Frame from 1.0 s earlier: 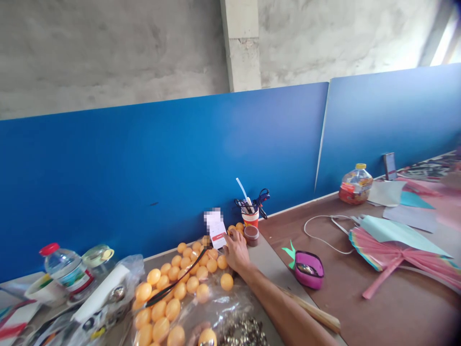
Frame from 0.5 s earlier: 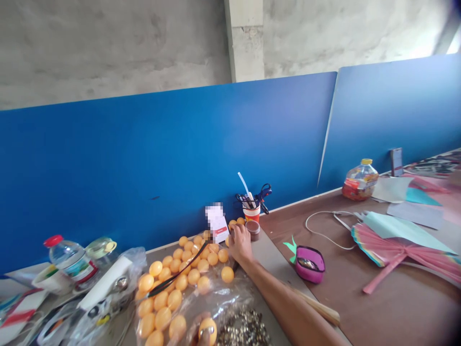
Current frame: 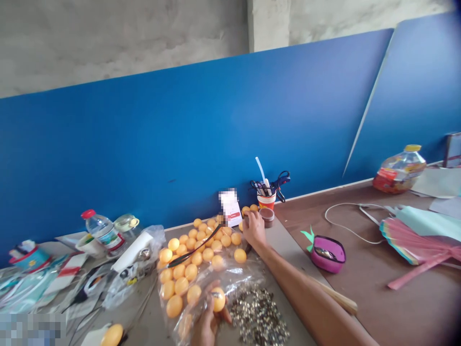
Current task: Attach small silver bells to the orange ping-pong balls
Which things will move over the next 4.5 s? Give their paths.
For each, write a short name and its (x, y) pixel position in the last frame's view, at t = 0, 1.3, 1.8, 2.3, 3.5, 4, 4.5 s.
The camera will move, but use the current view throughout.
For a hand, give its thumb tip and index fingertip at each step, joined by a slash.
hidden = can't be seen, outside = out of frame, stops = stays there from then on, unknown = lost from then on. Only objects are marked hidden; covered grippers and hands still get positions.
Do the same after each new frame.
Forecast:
orange ping-pong ball with bells: (218, 299) (214, 306) (215, 303) (215, 301) hidden (224, 303) (226, 302)
left hand: (214, 293)/(220, 284) (218, 297)/(220, 302) unknown
right hand: (246, 220)/(243, 212) (245, 316)/(239, 331) (238, 315)/(237, 314) (241, 300)/(241, 309) (239, 300)/(240, 302) (234, 300)/(231, 298) (237, 309)/(234, 308)

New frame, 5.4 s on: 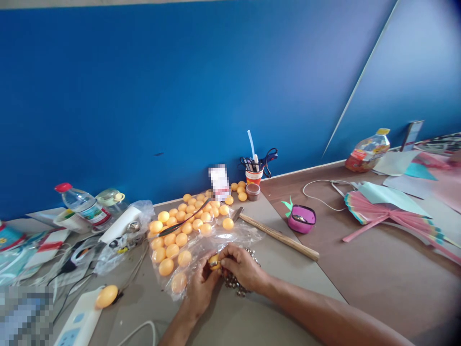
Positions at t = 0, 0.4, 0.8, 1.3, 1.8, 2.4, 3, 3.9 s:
right hand: (222, 264)/(221, 263) (222, 265)/(222, 265) (223, 266)/(223, 266) (224, 267)/(223, 266) (225, 259)/(224, 258) (231, 259)/(227, 263) (225, 265)/(227, 264) (226, 265)/(227, 268)

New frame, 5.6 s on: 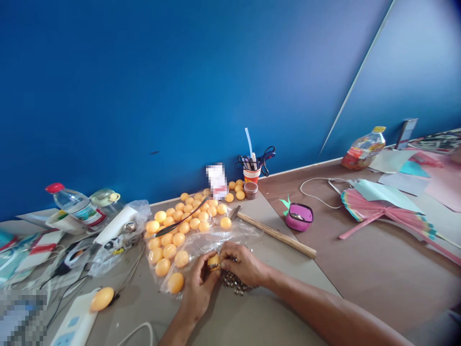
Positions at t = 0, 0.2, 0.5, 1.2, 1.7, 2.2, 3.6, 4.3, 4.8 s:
orange ping-pong ball with bells: (214, 261) (214, 261) (214, 262) (215, 262) (215, 264) (216, 263) (224, 254) stops
right hand: (223, 264)/(222, 269) (224, 264)/(223, 269) (224, 265)/(224, 269) (223, 265)/(225, 269) (226, 265)/(226, 269) (227, 266)/(227, 267) (228, 264)/(220, 247) (227, 265)/(223, 252) (227, 263)/(223, 251)

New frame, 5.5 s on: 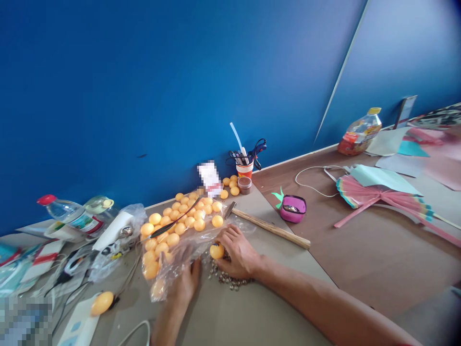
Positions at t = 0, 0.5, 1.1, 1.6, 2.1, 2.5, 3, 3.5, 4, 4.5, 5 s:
orange ping-pong ball with bells: (217, 251) (218, 247) (218, 247) (219, 246) (215, 249) (211, 257) (209, 257) (200, 254) (202, 255) (205, 257) (206, 258)
left hand: (196, 256)/(194, 246) (192, 258)/(197, 247) (196, 261)/(202, 251) (201, 264)/(209, 254) (206, 265)/(204, 251) (208, 267)/(205, 251) (208, 267)/(205, 252) (199, 260)/(197, 249) (201, 261)/(199, 249) (204, 262)/(200, 248) (205, 265)/(201, 251)
right hand: (219, 258)/(215, 248) (220, 255)/(217, 246) (220, 253)/(217, 245) (221, 254)/(219, 244) (218, 258)/(213, 247) (215, 265)/(206, 253) (215, 263)/(206, 254) (217, 258)/(208, 253) (216, 251)/(217, 256) unknown

